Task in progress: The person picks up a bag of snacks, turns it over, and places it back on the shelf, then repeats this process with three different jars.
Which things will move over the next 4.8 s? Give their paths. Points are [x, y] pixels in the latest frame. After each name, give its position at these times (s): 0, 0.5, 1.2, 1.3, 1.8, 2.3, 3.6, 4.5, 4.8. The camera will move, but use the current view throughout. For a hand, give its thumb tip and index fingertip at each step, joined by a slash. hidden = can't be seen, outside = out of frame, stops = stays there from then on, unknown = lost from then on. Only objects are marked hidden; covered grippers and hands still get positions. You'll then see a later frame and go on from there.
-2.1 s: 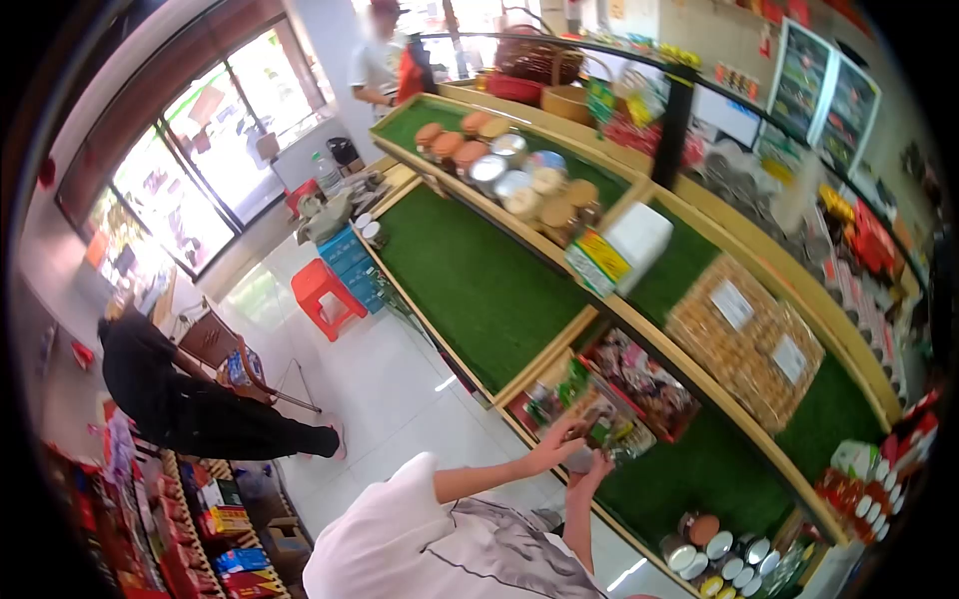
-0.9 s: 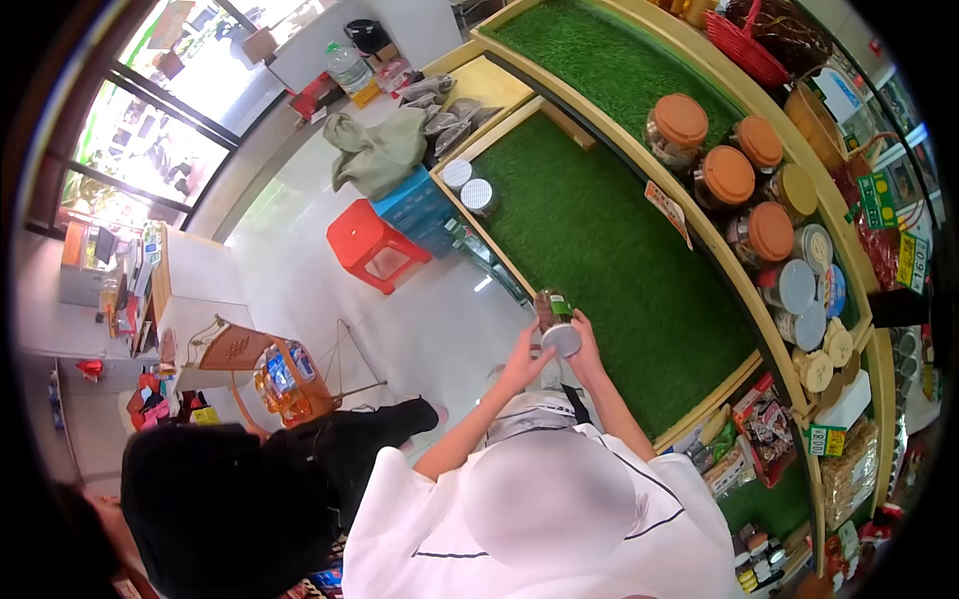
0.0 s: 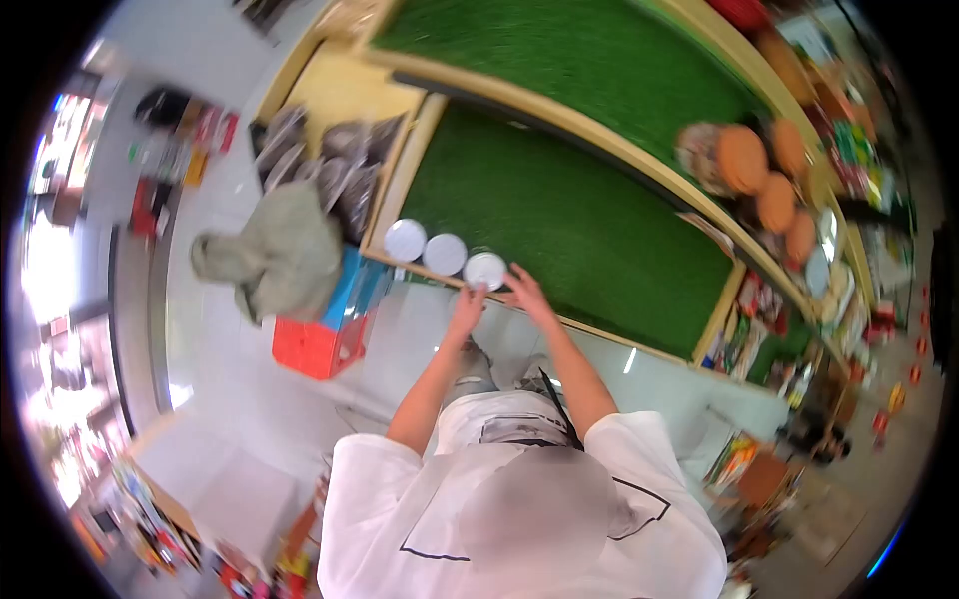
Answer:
silver-lidded jar of yellowish snacks: [776, 386] [776, 386] [776, 386] [776, 386] [776, 386] [776, 386] [733, 448] [699, 398] [614, 333]
left hand: [484, 286]/[475, 284] [520, 301]/[509, 304] [683, 431]/[678, 424] [688, 425]/[683, 418] [749, 414]/[743, 411] [786, 392]/[783, 382] [728, 453]/[722, 451] [679, 395]/[672, 391] [597, 333]/[584, 325]
right hand: [504, 276]/[511, 268] [594, 420]/[595, 411] [623, 486]/[617, 479] [644, 479]/[637, 473] [724, 458]/[718, 453] [791, 399]/[787, 395] [734, 452]/[740, 441] [688, 389]/[697, 379] [612, 329]/[623, 320]

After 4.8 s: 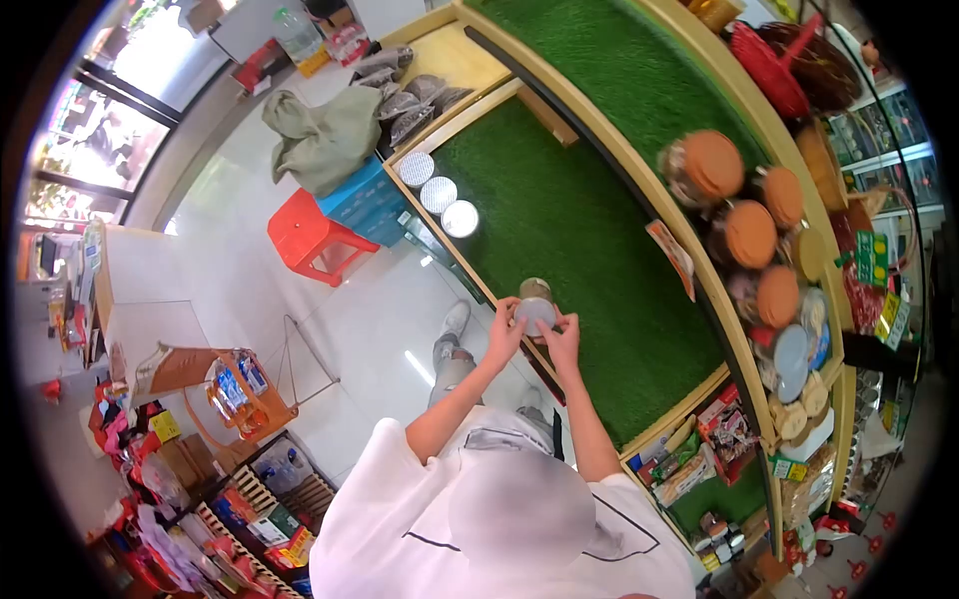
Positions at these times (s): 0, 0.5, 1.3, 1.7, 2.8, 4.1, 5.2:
silver-lidded jar of yellowish snacks: [535, 310] [482, 250] stops
orange-lidded jar: [714, 524] [714, 524] [714, 524] [714, 524] [714, 524] [657, 549] [572, 464]
left hand: [524, 319]/[516, 303] [472, 254]/[460, 246] [570, 462]/[569, 458] [586, 547]/[590, 540] [717, 532]/[716, 520] [669, 570]/[669, 552] [581, 478]/[553, 457]
right hand: [540, 322]/[556, 322] [489, 245]/[500, 248] [511, 584]/[510, 579] [486, 578]/[485, 568] [710, 544]/[704, 536] [664, 561]/[669, 541] [595, 481]/[596, 451]

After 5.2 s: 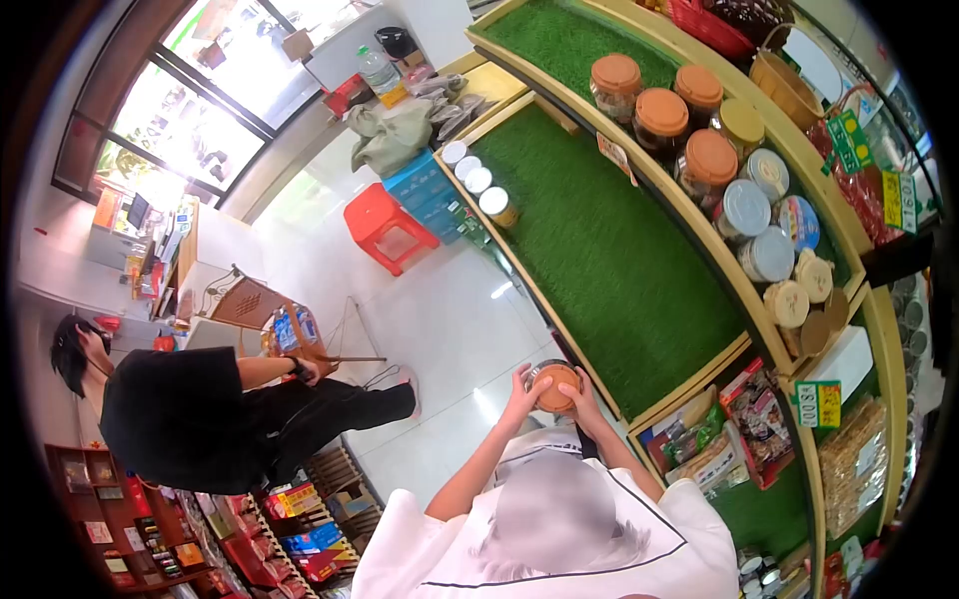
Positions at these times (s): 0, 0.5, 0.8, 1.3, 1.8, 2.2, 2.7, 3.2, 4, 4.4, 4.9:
orange-lidded jar: [553, 386] [550, 219] [507, 129] [482, 137] stops
left hand: [548, 379]/[529, 366] [527, 202]/[520, 190] [482, 116]/[478, 112] [467, 128]/[462, 123] [496, 191]/[503, 181] [551, 462]/[560, 464] [594, 447]/[594, 441] [636, 490]/[635, 481] [699, 577]/[699, 570] [734, 572]/[730, 565] [738, 578]/[732, 560]
right hand: [564, 387]/[577, 370] [549, 215]/[572, 206] [498, 117]/[513, 119] [494, 128]/[502, 129] [542, 382]/[551, 386] [460, 534]/[460, 528] [542, 537]/[541, 532] [595, 566]/[591, 561] outside [721, 596]/[715, 592] [730, 582]/[728, 575]

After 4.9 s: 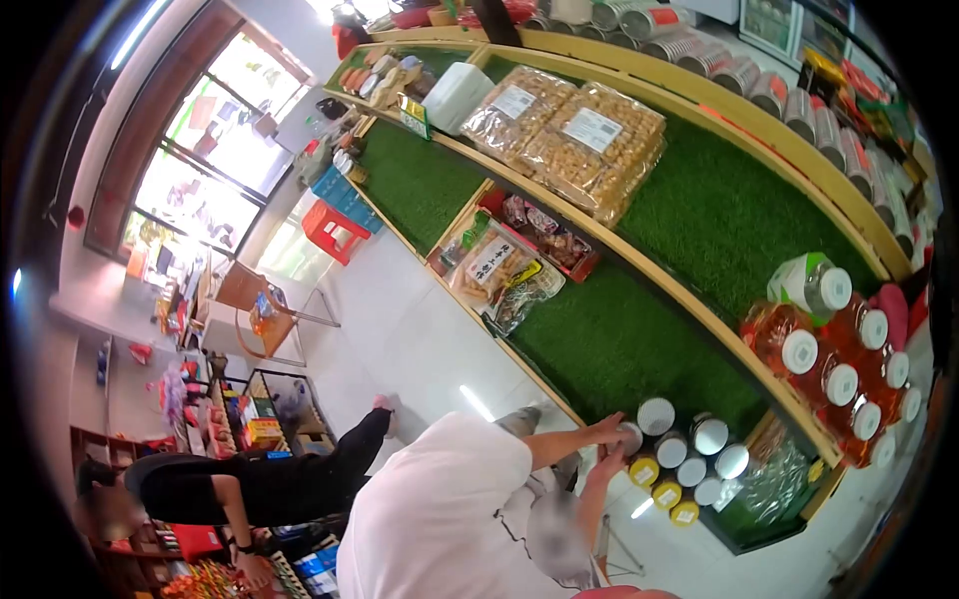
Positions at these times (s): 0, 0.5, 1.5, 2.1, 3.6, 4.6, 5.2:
clear jar with silver lid: [626, 439] [576, 394] [355, 251] [354, 189] [351, 147] hidden hidden
left hand: [633, 436]/[623, 414] [573, 393]/[576, 370] [343, 247]/[340, 238] [348, 190]/[347, 186] [350, 138]/[355, 145] [348, 236]/[356, 243] [368, 322]/[377, 322]
right hand: [623, 443]/[624, 439] [567, 399]/[574, 401] [350, 247]/[364, 247] [345, 185]/[354, 185] [350, 141]/[354, 140] [340, 326]/[340, 330] [321, 341]/[326, 342]

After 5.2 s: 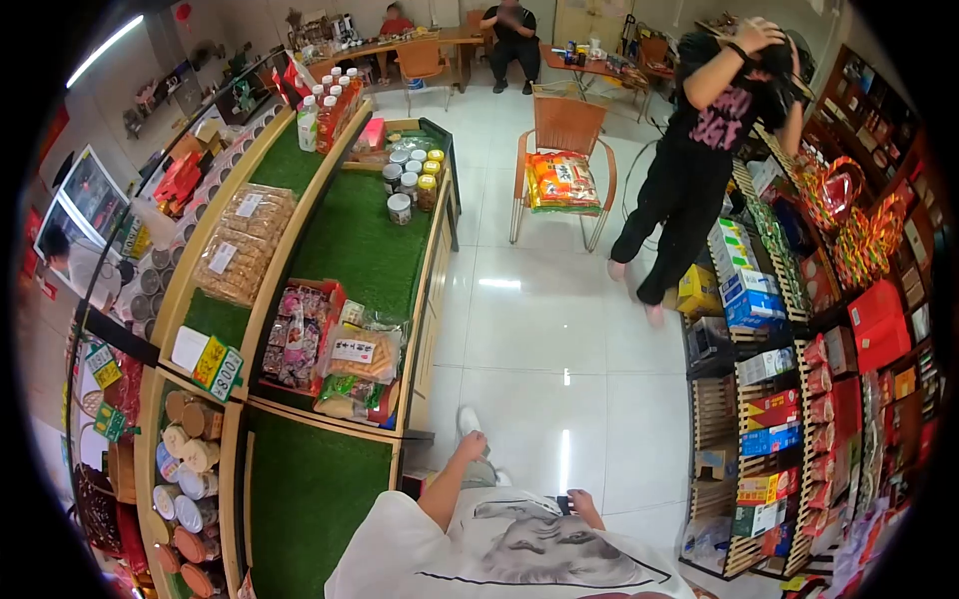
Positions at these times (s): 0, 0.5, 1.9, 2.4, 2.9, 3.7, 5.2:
clear jar with silver lid: [399, 208] [399, 208] [394, 210] [391, 299] [476, 418] [373, 559] outside
left hand: [485, 438]/[482, 437] [451, 341]/[453, 347] [381, 205]/[383, 214] [383, 301]/[375, 309] [476, 435]/[471, 440] [364, 574]/[362, 582] [335, 575]/[335, 568]
right hand: [569, 490]/[568, 490] [527, 355]/[529, 358] [392, 199]/[399, 206] [392, 278]/[377, 283] [459, 416]/[454, 423] [351, 559]/[355, 550] [424, 541]/[425, 536]

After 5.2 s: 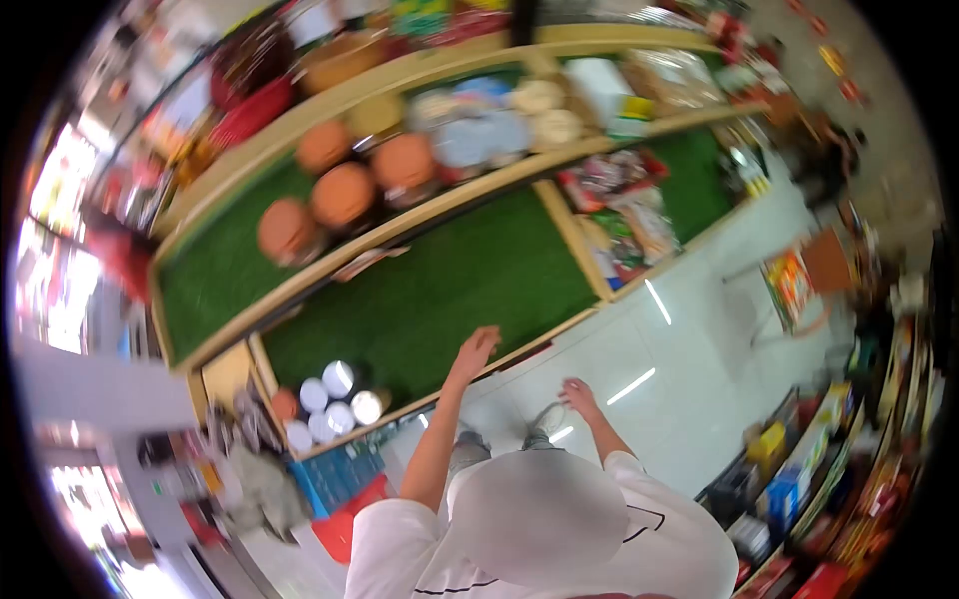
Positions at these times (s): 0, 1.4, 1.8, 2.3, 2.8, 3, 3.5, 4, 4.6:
small yellow-lidded jar: [750, 192] [750, 192] [750, 192] [748, 197] [723, 214] [722, 232] [690, 307] [590, 350] [469, 362]
left hand: [494, 339]/[495, 333] [714, 250]/[707, 254] [741, 200]/[737, 203] [747, 185]/[745, 190] [729, 209]/[718, 220] [737, 231]/[720, 238] [705, 302]/[687, 321] [614, 336]/[591, 361] [480, 356]/[460, 366]
right hand: [566, 387]/[564, 384] [770, 291]/[764, 293] [764, 191]/[760, 195] [753, 185]/[749, 188] [736, 204]/[725, 206] [736, 226]/[722, 226] [700, 302]/[682, 300] [602, 338]/[586, 340] [470, 351]/[466, 358]

